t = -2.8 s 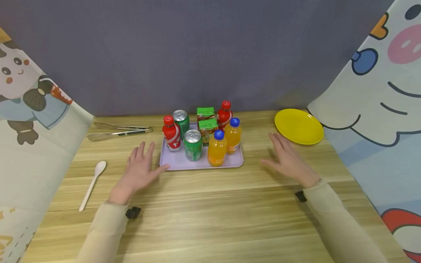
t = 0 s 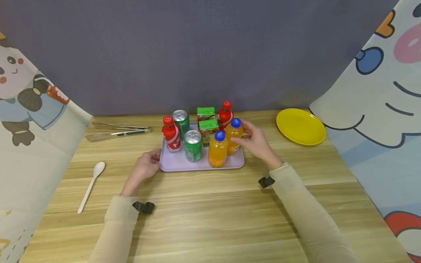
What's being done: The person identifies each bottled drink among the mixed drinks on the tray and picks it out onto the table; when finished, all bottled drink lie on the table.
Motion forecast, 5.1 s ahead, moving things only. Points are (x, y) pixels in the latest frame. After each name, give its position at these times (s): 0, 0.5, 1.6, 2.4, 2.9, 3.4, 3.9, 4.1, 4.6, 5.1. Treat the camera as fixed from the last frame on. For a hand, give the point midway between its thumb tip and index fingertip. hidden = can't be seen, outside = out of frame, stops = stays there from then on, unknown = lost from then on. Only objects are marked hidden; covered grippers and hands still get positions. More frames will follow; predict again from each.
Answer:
orange drink bottle with blue cap: (234, 137) (234, 136) (234, 136) (241, 131) (247, 127) (251, 123) (251, 120) stops
right hand: (236, 129) (235, 130) (235, 130) (244, 124) (251, 120) (255, 116) (254, 113) stops

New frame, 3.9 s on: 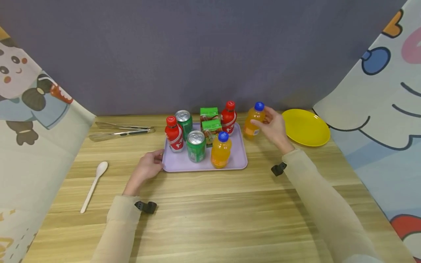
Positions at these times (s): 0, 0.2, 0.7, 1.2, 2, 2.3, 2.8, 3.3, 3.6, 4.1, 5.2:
right hand: (258, 113) (258, 112) (258, 110) (258, 111) (260, 111) (262, 113) (264, 118) (253, 119) (245, 119) (237, 117) (232, 113)

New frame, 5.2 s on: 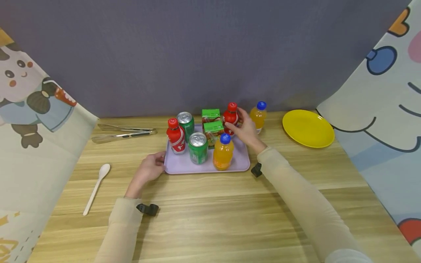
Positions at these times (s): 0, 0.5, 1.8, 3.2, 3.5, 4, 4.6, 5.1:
red cola bottle: (230, 119) (231, 119) (234, 120) (248, 128) (254, 131) (264, 131) (273, 129) (276, 128)
right hand: (234, 115) (233, 116) (236, 118) (250, 126) (256, 128) (267, 129) (276, 126) (280, 124)

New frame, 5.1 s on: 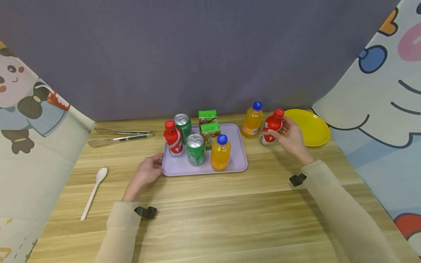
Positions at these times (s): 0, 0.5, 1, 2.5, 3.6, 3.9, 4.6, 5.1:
right hand: (276, 123) (278, 118) (279, 115) (279, 116) (264, 130) (254, 133) (236, 138) (227, 145)

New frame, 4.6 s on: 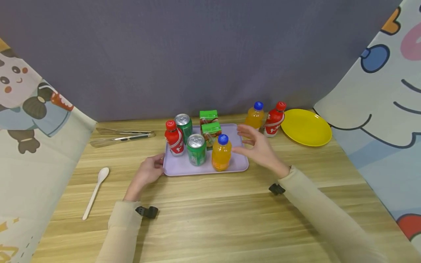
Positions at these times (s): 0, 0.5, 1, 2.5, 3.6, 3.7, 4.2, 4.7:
orange drink bottle with blue cap: (222, 153) (222, 153) (221, 153) (224, 151) (241, 139) (243, 138) (252, 134) (258, 133)
right hand: (237, 138) (228, 145) (223, 146) (224, 145) (244, 133) (247, 131) (257, 127) (262, 126)

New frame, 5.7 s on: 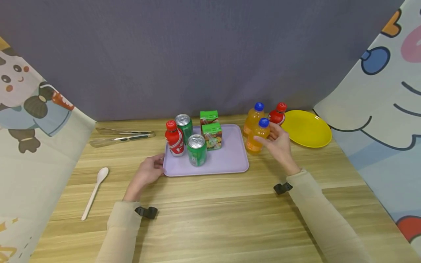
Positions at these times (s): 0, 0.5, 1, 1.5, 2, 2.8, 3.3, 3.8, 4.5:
right hand: (263, 129) (263, 130) (266, 131) (271, 131) (270, 135) (224, 133) (202, 131) (186, 131) (175, 132)

